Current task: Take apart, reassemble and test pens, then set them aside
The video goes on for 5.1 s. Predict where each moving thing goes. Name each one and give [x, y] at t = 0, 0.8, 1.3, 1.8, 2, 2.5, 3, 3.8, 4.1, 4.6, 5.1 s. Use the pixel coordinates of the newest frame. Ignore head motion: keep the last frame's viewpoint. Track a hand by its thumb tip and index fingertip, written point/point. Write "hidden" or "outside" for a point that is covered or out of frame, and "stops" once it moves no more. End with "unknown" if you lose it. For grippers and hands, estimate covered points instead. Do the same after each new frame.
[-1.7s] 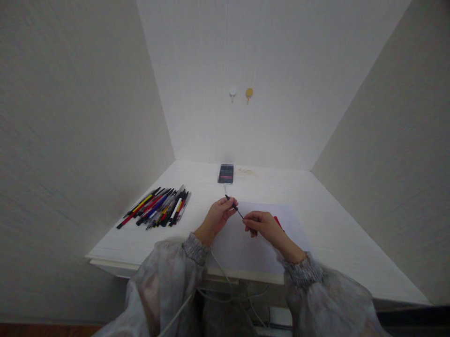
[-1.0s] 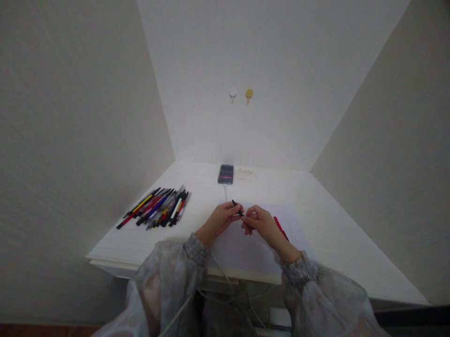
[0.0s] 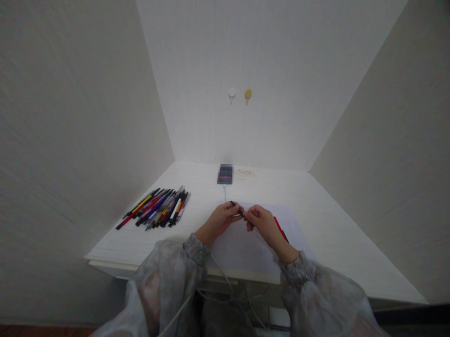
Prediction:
red pen with black ends: [280, 227] [280, 227] [280, 227] [282, 232] [283, 231] [269, 227] [263, 225] [253, 219] stops
left hand: [239, 206]/[241, 208] [232, 200]/[232, 201] [232, 199]/[233, 202] [231, 199]/[230, 201] [231, 198]/[230, 201] [230, 199]/[230, 201] [231, 200]/[231, 201] [233, 201]/[235, 203] stops
right hand: [245, 213]/[248, 217] [248, 213]/[248, 215] [247, 214]/[247, 216] [278, 222]/[283, 224] [281, 232]/[285, 234] [272, 231]/[272, 233] [266, 229]/[266, 231] [259, 222]/[257, 221] [259, 220]/[257, 218] stops

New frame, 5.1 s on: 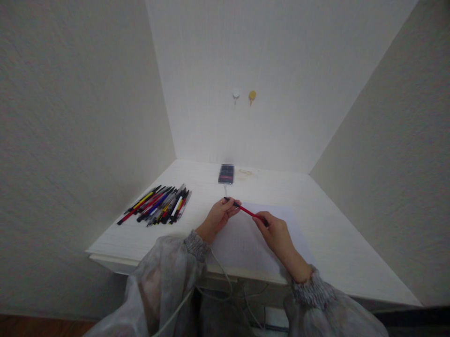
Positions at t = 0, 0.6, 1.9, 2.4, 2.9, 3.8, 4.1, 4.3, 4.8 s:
right hand: [257, 218]/[254, 218] [254, 218]/[251, 219] [252, 217]/[250, 226] [251, 221]/[251, 219] [250, 219]/[249, 218] [250, 220]/[252, 223] [249, 219]/[248, 223] [248, 221]/[252, 222] [247, 221]/[250, 223]

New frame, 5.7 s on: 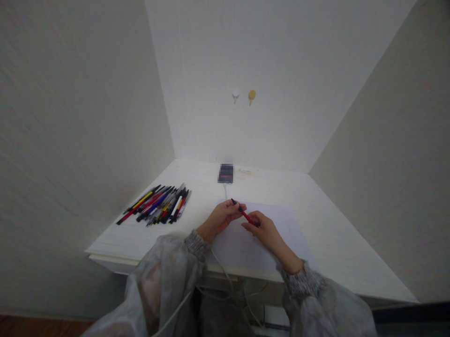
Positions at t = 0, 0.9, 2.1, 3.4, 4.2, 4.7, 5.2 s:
red pen with black ends: [247, 216] [247, 217] [251, 226] [253, 226] [269, 207] [280, 210] [280, 209]
right hand: [245, 223]/[247, 222] [245, 221]/[250, 223] [247, 221]/[248, 231] [248, 222]/[248, 229] [279, 198]/[279, 197] [293, 191]/[288, 193] [294, 190]/[287, 193]

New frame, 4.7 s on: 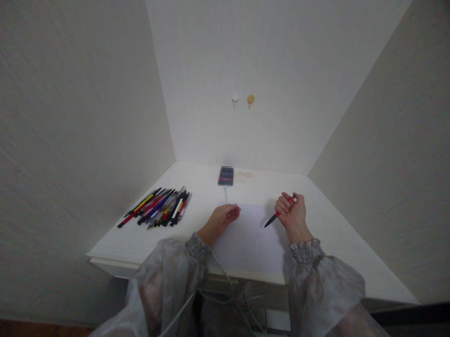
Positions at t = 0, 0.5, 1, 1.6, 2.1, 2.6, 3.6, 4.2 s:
red pen with black ends: [280, 212] [280, 211] [281, 206] [282, 199] [258, 199] [252, 205] stops
left hand: [237, 205]/[238, 208] [237, 206]/[238, 209] [241, 220]/[243, 218] [247, 230]/[247, 217] [248, 232]/[249, 221] [241, 230]/[235, 215] stops
right hand: [292, 193]/[288, 195] [294, 192]/[287, 195] [286, 193]/[293, 204] [273, 193]/[274, 194] [246, 195]/[244, 200] [239, 206]/[240, 207] stops

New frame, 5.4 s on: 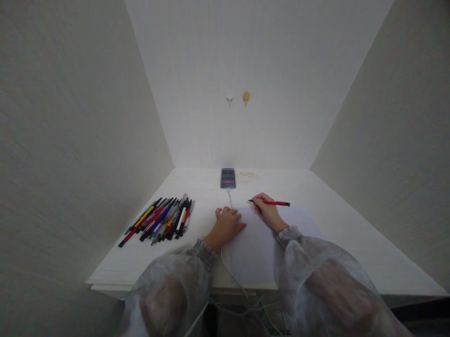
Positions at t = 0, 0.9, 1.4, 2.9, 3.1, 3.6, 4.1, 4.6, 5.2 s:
red pen with black ends: [270, 202] [261, 205] [259, 206] [278, 195] [289, 190] [304, 190] [305, 195] [309, 200] [307, 201]
left hand: [246, 225]/[243, 218] [247, 226]/[243, 217] [247, 225]/[243, 218] [244, 221]/[242, 216] [241, 219]/[241, 216] [238, 214]/[239, 212] stops
right hand: [254, 199]/[255, 201] [248, 210]/[249, 210] [246, 210]/[248, 211] [260, 196]/[260, 193] [269, 191]/[269, 190] [287, 192]/[291, 199] [291, 200]/[292, 204] [297, 194]/[294, 188] [327, 183]/[316, 205]

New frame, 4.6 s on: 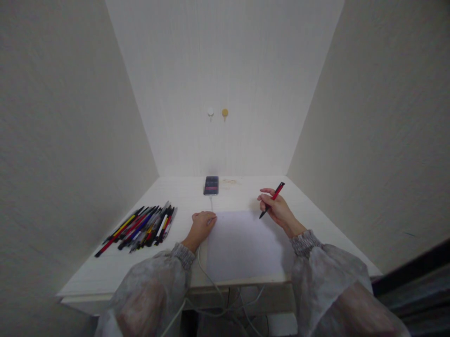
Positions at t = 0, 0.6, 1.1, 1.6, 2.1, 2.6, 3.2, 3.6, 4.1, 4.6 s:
red pen with black ends: [272, 200] [269, 201] [264, 202] [298, 210] [307, 212] [311, 211] [315, 212] [322, 211] [321, 210] [332, 222]
right hand: [262, 195]/[261, 191] [283, 185]/[276, 204] [265, 192]/[262, 198] [293, 207]/[294, 209] [306, 214]/[309, 214] [311, 213]/[315, 214] [323, 216]/[324, 218] [326, 216]/[327, 219] [327, 216]/[327, 219] [274, 203]/[274, 205]

